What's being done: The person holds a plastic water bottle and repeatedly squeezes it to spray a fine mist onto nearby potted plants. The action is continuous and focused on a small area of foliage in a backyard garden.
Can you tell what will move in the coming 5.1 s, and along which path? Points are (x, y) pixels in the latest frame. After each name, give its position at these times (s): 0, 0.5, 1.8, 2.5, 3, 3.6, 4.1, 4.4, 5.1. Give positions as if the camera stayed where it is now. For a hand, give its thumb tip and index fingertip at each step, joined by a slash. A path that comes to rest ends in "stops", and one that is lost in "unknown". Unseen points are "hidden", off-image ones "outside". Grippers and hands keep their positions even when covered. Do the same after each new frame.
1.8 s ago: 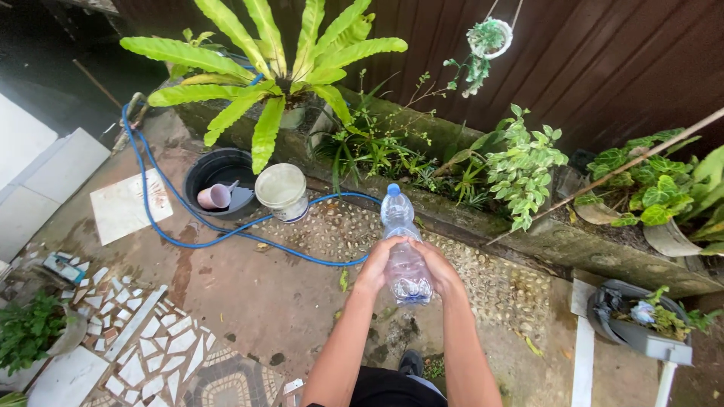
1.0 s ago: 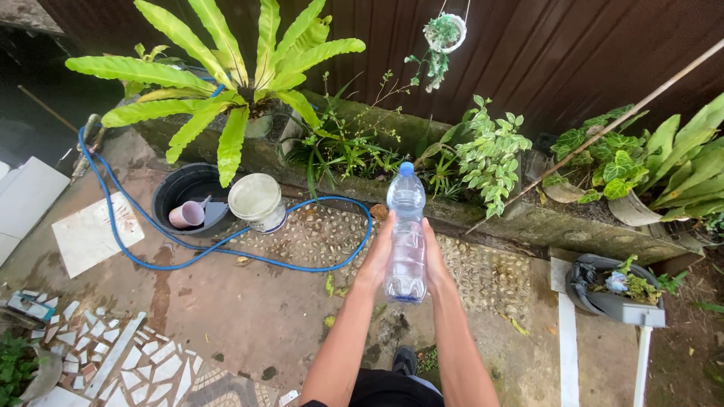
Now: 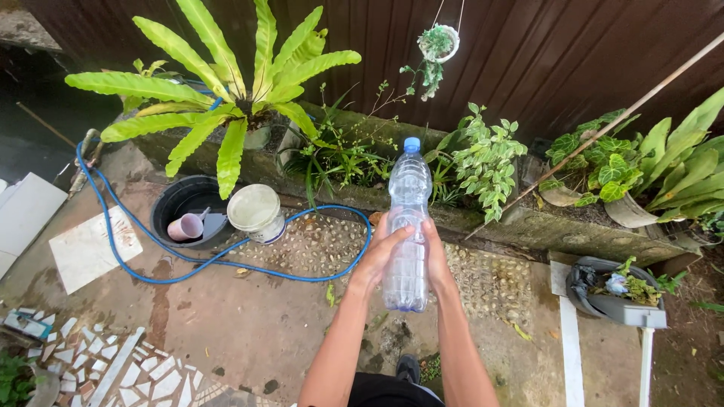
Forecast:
clear plastic water bottle with blue cap: (408, 230) (390, 213) (324, 221) (332, 221) (346, 224) (367, 226) (359, 225) (350, 226) (387, 229)
left hand: (422, 230)/(410, 209) (405, 223)/(394, 195) (324, 210)/(330, 214) (329, 208)/(334, 210) (345, 214)/(351, 216) (367, 215)/(371, 217) (359, 217)/(363, 218) (349, 216)/(354, 219) (388, 219)/(393, 223)
right hand: (418, 216)/(407, 215) (398, 211)/(401, 202) (322, 205)/(323, 217) (328, 205)/(328, 218) (344, 209)/(342, 220) (368, 212)/(365, 221) (359, 211)/(357, 222) (349, 213)/(347, 223) (389, 218)/(385, 227)

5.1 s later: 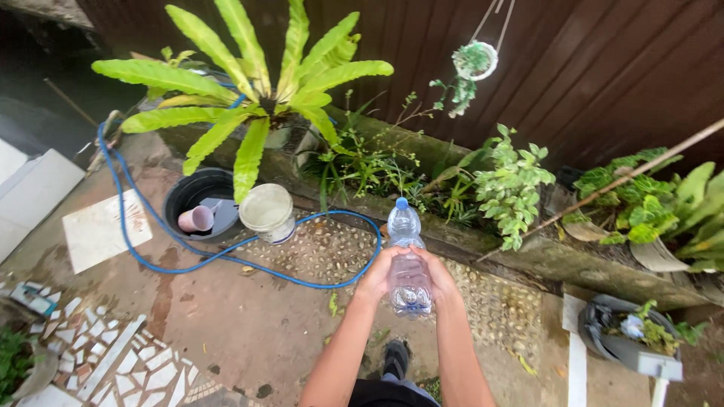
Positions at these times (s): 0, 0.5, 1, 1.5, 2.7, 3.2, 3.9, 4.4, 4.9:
clear plastic water bottle with blue cap: (407, 259) (437, 270) (421, 264) (370, 251) (428, 258) (455, 244) (469, 238) (456, 254) (416, 242)
left hand: (410, 249)/(414, 253) (442, 260)/(445, 266) (426, 255)/(429, 259) (373, 242)/(375, 245) (432, 246)/(433, 250) (453, 213)/(463, 229) (475, 214)/(472, 220) (463, 235)/(463, 241) (417, 230)/(420, 233)
right hand: (410, 247)/(405, 255) (444, 258)/(437, 264) (424, 252)/(420, 259) (369, 238)/(368, 247) (432, 242)/(428, 251) (473, 230)/(455, 242) (484, 223)/(461, 231) (465, 236)/(451, 247) (414, 226)/(413, 238)

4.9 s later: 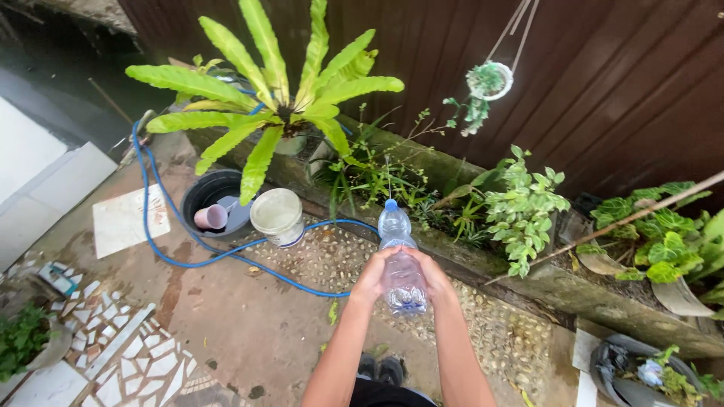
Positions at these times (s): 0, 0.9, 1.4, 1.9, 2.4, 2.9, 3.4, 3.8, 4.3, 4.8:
clear plastic water bottle with blue cap: (400, 259) (356, 255) (376, 263) (403, 268) (399, 264) (366, 258) (372, 264) (398, 268) (460, 285) (510, 300)
left hand: (402, 247)/(406, 250) (356, 241)/(361, 243) (376, 249)/(381, 252) (404, 254)/(407, 257) (401, 251)/(404, 253) (366, 246)/(369, 248) (372, 249)/(376, 252) (401, 254)/(404, 258) (467, 274)/(468, 278) (521, 293)/(519, 296)
right hand: (398, 243)/(399, 255) (351, 239)/(357, 249) (375, 246)/(376, 256) (402, 252)/(404, 261) (399, 248)/(399, 257) (363, 244)/(367, 253) (368, 247)/(372, 256) (397, 254)/(399, 263) (464, 272)/(457, 280) (517, 286)/(506, 293)

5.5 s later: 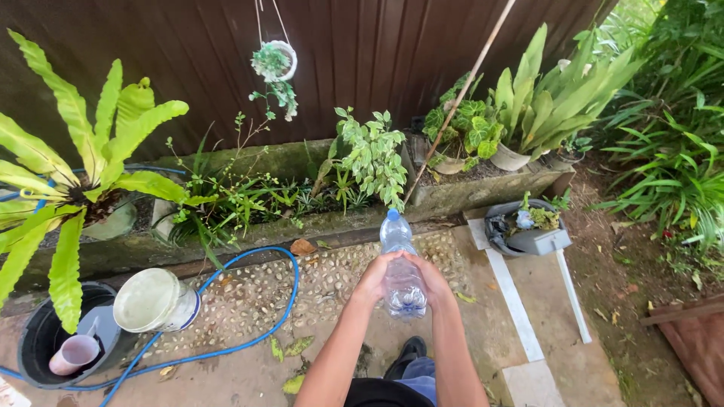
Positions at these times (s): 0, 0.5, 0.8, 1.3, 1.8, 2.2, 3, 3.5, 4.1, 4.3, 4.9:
clear plastic water bottle with blue cap: (400, 265) (382, 260) (362, 258) (307, 268) (275, 283) (268, 282) (235, 300) (244, 297) (259, 296) (254, 302) (216, 339)
left hand: (405, 251)/(407, 255) (383, 246)/(386, 249) (362, 244)/(364, 246) (304, 252)/(307, 254) (266, 266)/(273, 267) (262, 268)/(268, 269) (228, 286)/(235, 286) (235, 282)/(245, 283) (254, 281)/(262, 282) (249, 288)/(255, 288) (212, 319)/(220, 317)
right hand: (402, 250)/(398, 256) (378, 246)/(377, 255) (353, 244)/(356, 254) (295, 258)/(302, 263) (261, 271)/(273, 275) (257, 269)/(267, 276) (218, 289)/(233, 295) (226, 288)/(242, 293) (246, 288)/(262, 292) (238, 295)/(254, 298) (159, 374)/(208, 348)

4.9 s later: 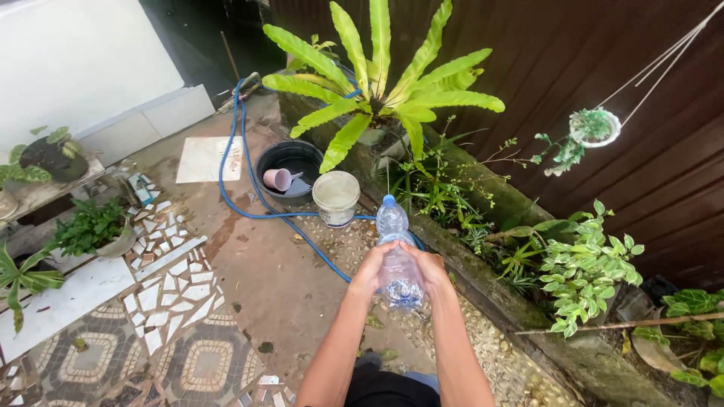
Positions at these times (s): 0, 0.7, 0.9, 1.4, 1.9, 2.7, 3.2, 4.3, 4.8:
clear plastic water bottle with blue cap: (397, 253) (395, 254) (395, 252) (412, 256) (438, 270) (430, 256) (455, 273) (512, 307) (463, 270)
left hand: (400, 240)/(403, 244) (398, 240)/(400, 244) (400, 240)/(401, 244) (419, 244)/(419, 249) (446, 257)/(446, 263) (437, 245)/(437, 249) (466, 263)/(462, 269) (527, 299)/(519, 303) (476, 260)/(471, 265)
right hand: (372, 236)/(392, 253) (385, 238)/(391, 252) (384, 238)/(392, 252) (410, 242)/(414, 253) (443, 256)/(442, 268) (433, 243)/(431, 255) (460, 261)/(457, 272) (523, 293)/(515, 306) (467, 257)/(462, 270)

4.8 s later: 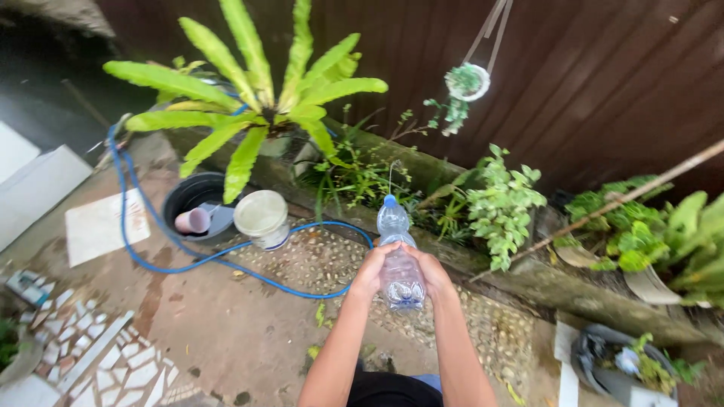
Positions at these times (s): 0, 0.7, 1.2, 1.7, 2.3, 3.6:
clear plastic water bottle with blue cap: (398, 254) (386, 254) (430, 262) (422, 259) (394, 257) (469, 260)
left hand: (406, 241)/(404, 247) (394, 237)/(391, 244) (439, 249)/(435, 256) (432, 244)/(426, 251) (402, 242)/(400, 248) (466, 232)/(470, 248)
right hand: (396, 242)/(397, 254) (384, 239)/(389, 252) (431, 249)/(430, 261) (422, 246)/(422, 258) (393, 245)/(395, 258) (491, 253)/(467, 255)

